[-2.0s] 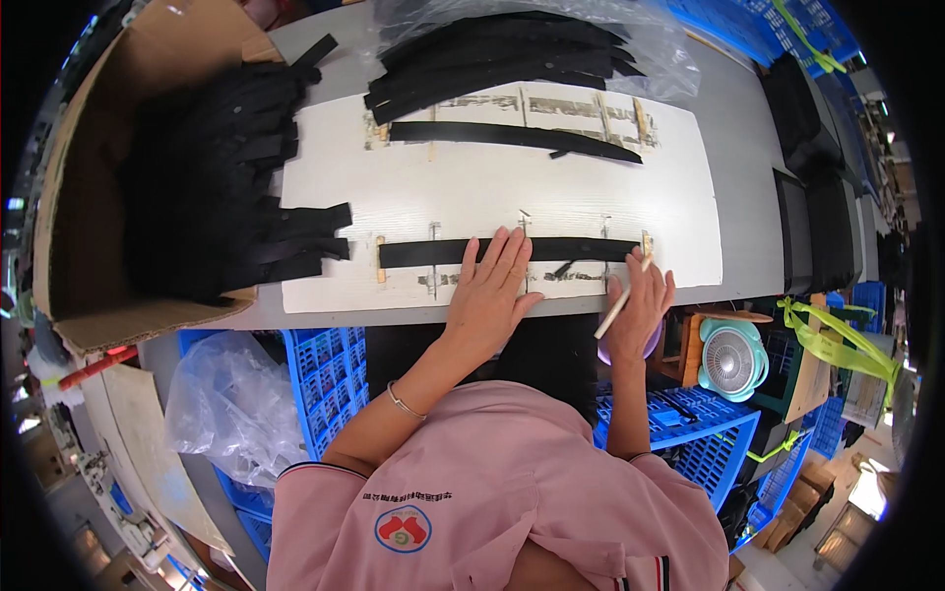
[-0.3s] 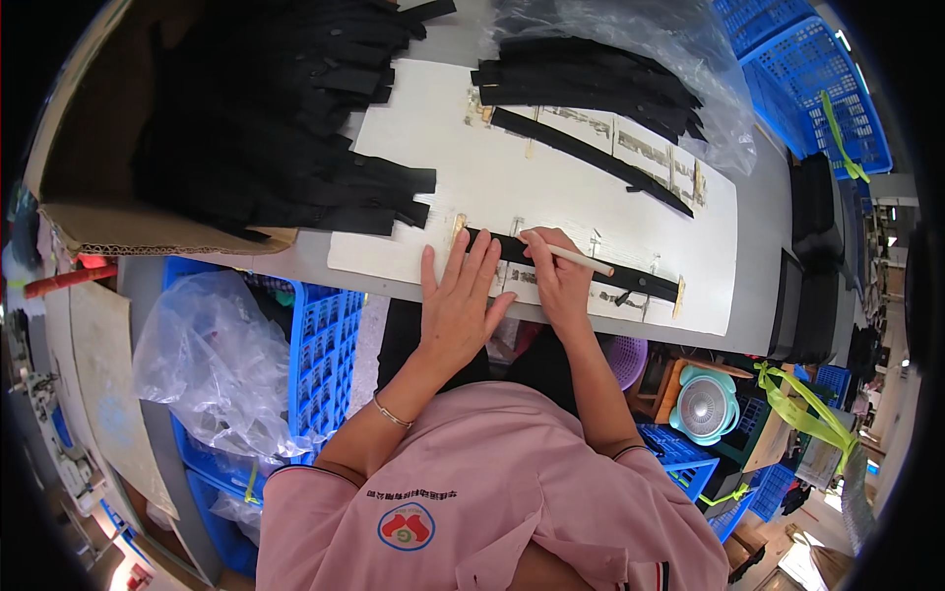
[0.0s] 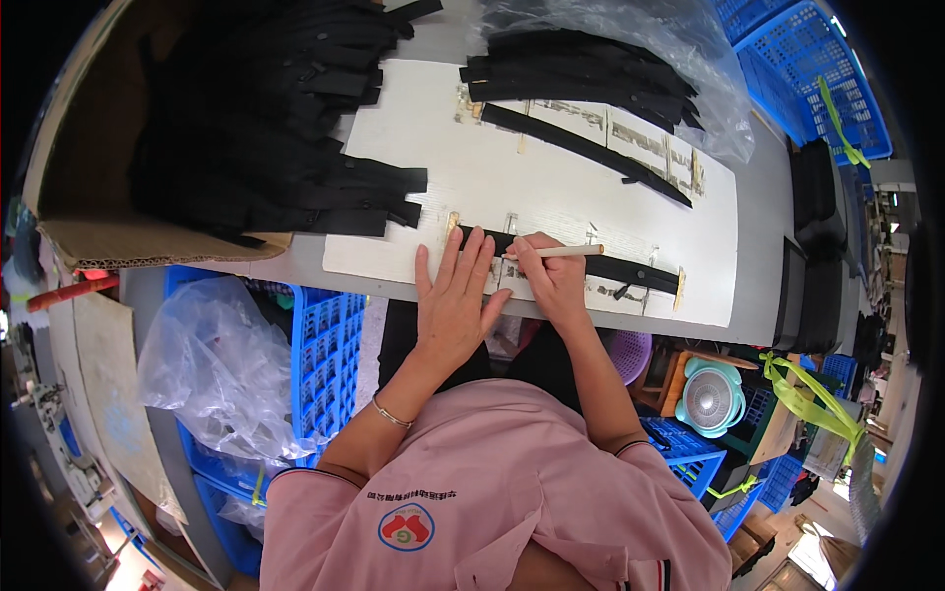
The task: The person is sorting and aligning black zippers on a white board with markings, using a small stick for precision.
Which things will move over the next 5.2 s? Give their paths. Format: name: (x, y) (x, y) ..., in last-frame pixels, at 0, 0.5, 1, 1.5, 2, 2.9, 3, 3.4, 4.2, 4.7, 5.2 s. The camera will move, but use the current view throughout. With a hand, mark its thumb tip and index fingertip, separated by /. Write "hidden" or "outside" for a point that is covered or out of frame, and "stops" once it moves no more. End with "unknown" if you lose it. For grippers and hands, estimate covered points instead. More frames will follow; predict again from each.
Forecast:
white marking pencil: (557, 251) (637, 263) (628, 267) (624, 264) (664, 282) (673, 285) (670, 284) (669, 281) (691, 289) stops
black zipper: (568, 257) (566, 258) (569, 263) (567, 258) (572, 264) (576, 265) (576, 266) (567, 258) (588, 196) stops
bunch of black zippers: (328, 192) (328, 192) (328, 192) (328, 192) (328, 192) (328, 192) (328, 192) (328, 192) (328, 192) (316, 201) (311, 212)
right hand: (520, 241)/(510, 250) (610, 244)/(594, 250) (603, 247)/(590, 252) (595, 250)/(585, 263) (638, 266)/(625, 279) (656, 266)/(644, 268) (654, 266)/(643, 268) (651, 270)/(639, 279) (681, 272)/(666, 272) (678, 267)/(662, 268) (676, 266)/(660, 268)

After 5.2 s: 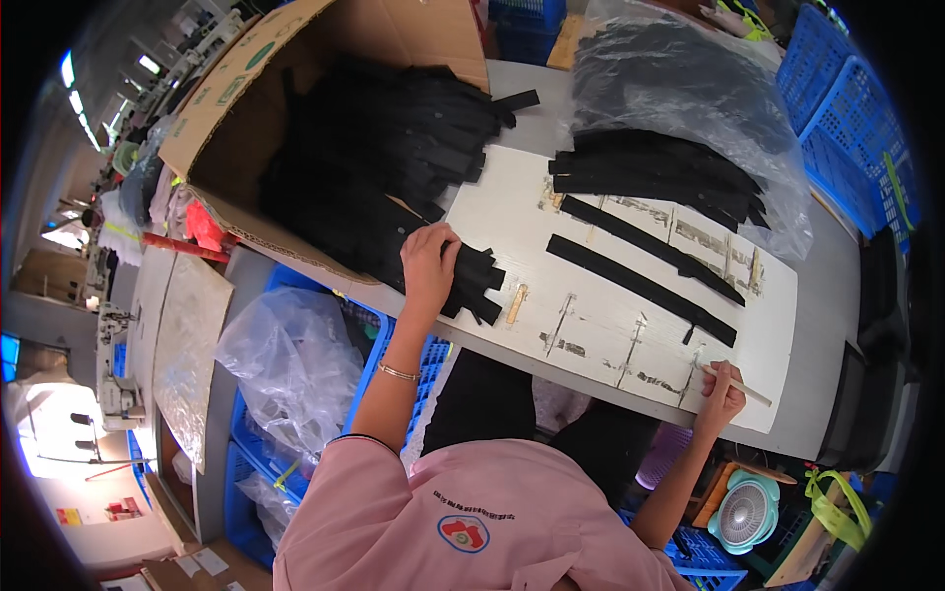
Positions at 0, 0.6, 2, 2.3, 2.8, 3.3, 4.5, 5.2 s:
white marking pencil: (737, 384) (740, 388) (367, 230) (348, 227) (354, 250) (528, 283) (654, 408) (674, 414)
black zipper: hidden hidden hidden hidden hidden hidden (569, 321) (596, 333)
bunch of black zippers: (411, 257) (410, 253) (408, 243) (411, 247) (431, 263) (411, 239) (435, 246) (435, 246)
left hand: (457, 250)/(452, 233) (432, 244)/(434, 212) (454, 313)/(441, 289) (452, 307)/(444, 290) (473, 333)/(470, 314) (462, 318)/(462, 300) (576, 358)/(591, 332) (594, 378)/(602, 342)
right hand: (725, 365)/(711, 366) (731, 363)/(720, 356) (356, 262)/(361, 206) (347, 259)/(350, 205) (375, 265)/(362, 230) (506, 271)/(511, 249) (662, 391)/(664, 381) (669, 396)/(682, 383)

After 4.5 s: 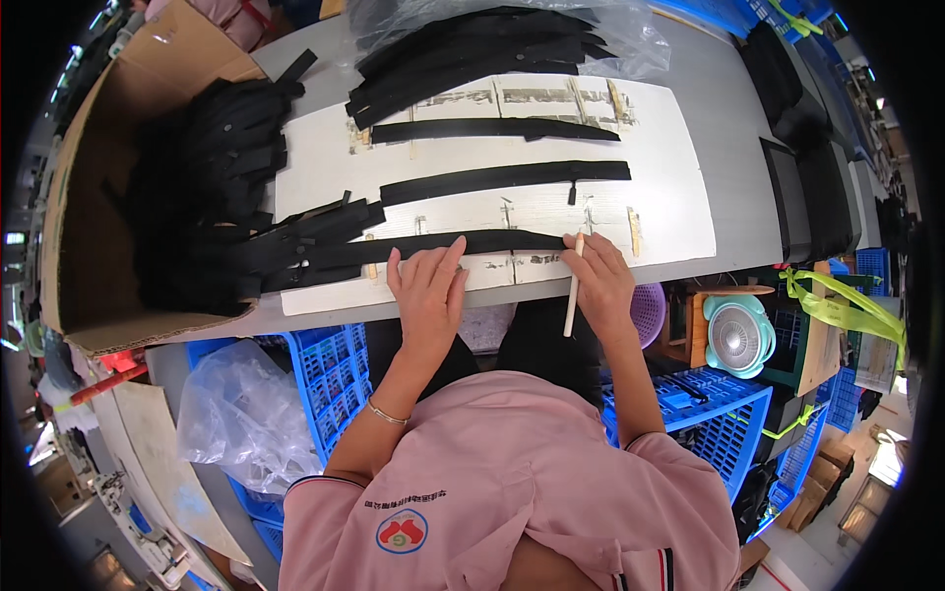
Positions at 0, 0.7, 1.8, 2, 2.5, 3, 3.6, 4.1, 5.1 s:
white marking pencil: (573, 285) (601, 281) (636, 282) (597, 267) (487, 237) (485, 241) (510, 244) (567, 233) (596, 239)
black zipper: (436, 245) (474, 242) (501, 245) stops
left hand: (463, 276)/(462, 244) (493, 286)/(480, 248) (446, 298)/(410, 256) (447, 297)/(410, 255) (453, 297)/(418, 255) (452, 298)/(418, 255) (450, 299)/(417, 257) (495, 302)/(471, 251) (508, 290)/(498, 250)
right hand: (573, 264)/(568, 254) (586, 265)/(591, 246) (622, 256)/(625, 239) (563, 248)/(554, 228) (449, 237)/(446, 237) (449, 241)/(447, 245) (475, 244)/(470, 254) (535, 224)/(527, 232) (562, 237)/(554, 250)

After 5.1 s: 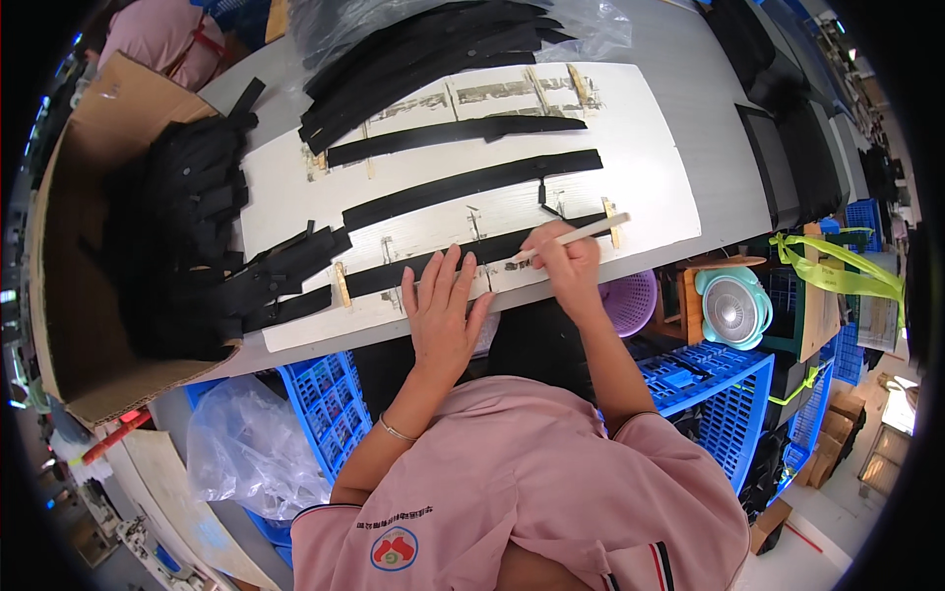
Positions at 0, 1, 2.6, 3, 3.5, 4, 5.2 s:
white marking pencil: (571, 236) (592, 272) (612, 227) (609, 228) (607, 225) (643, 226) (528, 281)
black zipper: (475, 253) (480, 249) (479, 257) (480, 256) (477, 256) (476, 239) (454, 156)
left hand: (487, 299)/(472, 259) (563, 242)/(562, 222) (544, 247)/(545, 237) (547, 248)/(548, 236) (544, 246)/(546, 235) (543, 260)/(533, 220) (511, 240)/(512, 215)
right hand: (535, 239)/(528, 253) (581, 252)/(587, 226) (581, 219)/(572, 219) (578, 217)/(570, 220) (577, 222)/(570, 235) (615, 214)/(598, 227) (518, 265)/(524, 232)

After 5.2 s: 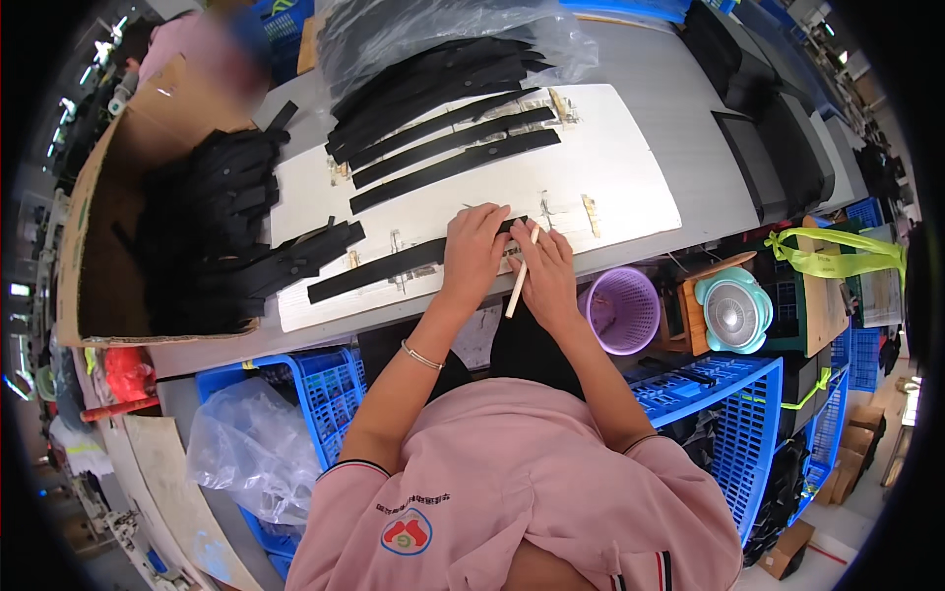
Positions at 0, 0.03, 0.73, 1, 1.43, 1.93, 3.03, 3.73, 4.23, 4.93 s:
white marking pencil: (521, 273) (525, 272) (591, 255) (598, 252) (465, 235) (452, 245) (526, 256) (530, 238) (526, 232) (520, 234)
black zipper: (418, 256) (421, 254) (474, 236) (476, 245) (477, 245) hidden (480, 239) (478, 247) stops
left hand: (504, 236)/(504, 214) (500, 238)/(500, 215) (419, 285)/(384, 258) (426, 297)/(392, 267) (429, 299)/(395, 266) unknown
right hand: (512, 261)/(515, 227) (517, 260)/(522, 226) (579, 243)/(586, 212) (582, 239)/(587, 212) (430, 239)/(424, 243) (421, 249)/(419, 250) (499, 236)/(494, 223) (497, 232)/(493, 224) (491, 231)/(488, 232) (490, 242)/(491, 251)

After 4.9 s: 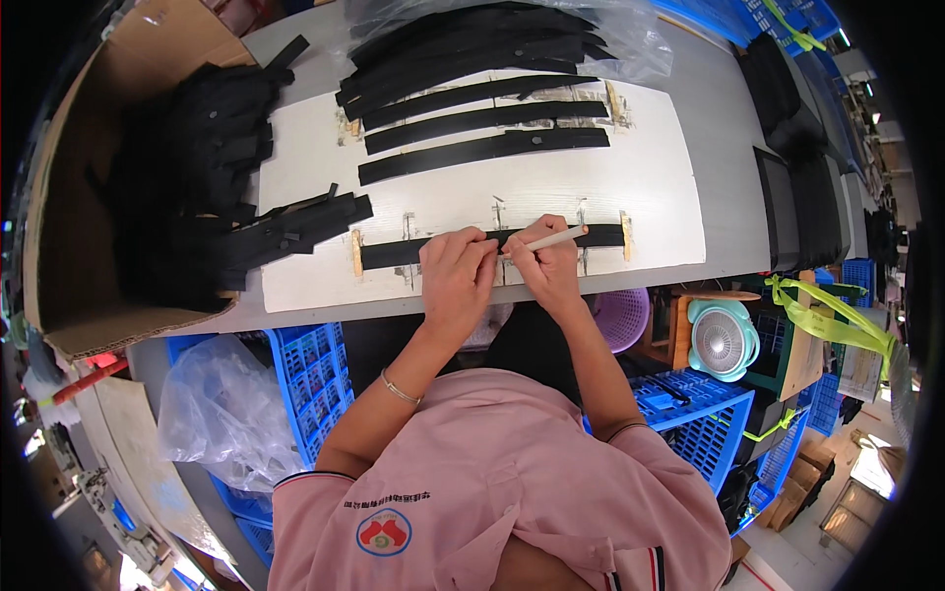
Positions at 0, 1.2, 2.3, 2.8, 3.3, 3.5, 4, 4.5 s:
white marking pencil: (546, 241) (620, 237) (653, 240) (651, 236) (551, 283) (548, 291) (616, 292) (590, 277)
black zipper: (492, 242) (490, 244) (483, 163) (489, 159) stops
black zipper: hidden hidden hidden hidden (411, 248) (433, 249) (491, 238) (484, 244)
left hand: (492, 256)/(493, 247) (566, 246)/(570, 236) (530, 192)/(530, 154) (308, 237)/(302, 221) (497, 249)/(501, 227) (491, 257)/(491, 224) (432, 278)/(411, 240) (420, 287)/(399, 250)
right hand: (513, 243)/(511, 252) (593, 226)/(584, 227) (624, 225)/(608, 232) (621, 221)/(606, 225) (539, 259)/(544, 227) (539, 274)/(551, 239) (610, 264)/(619, 239) (564, 245)/(564, 224)

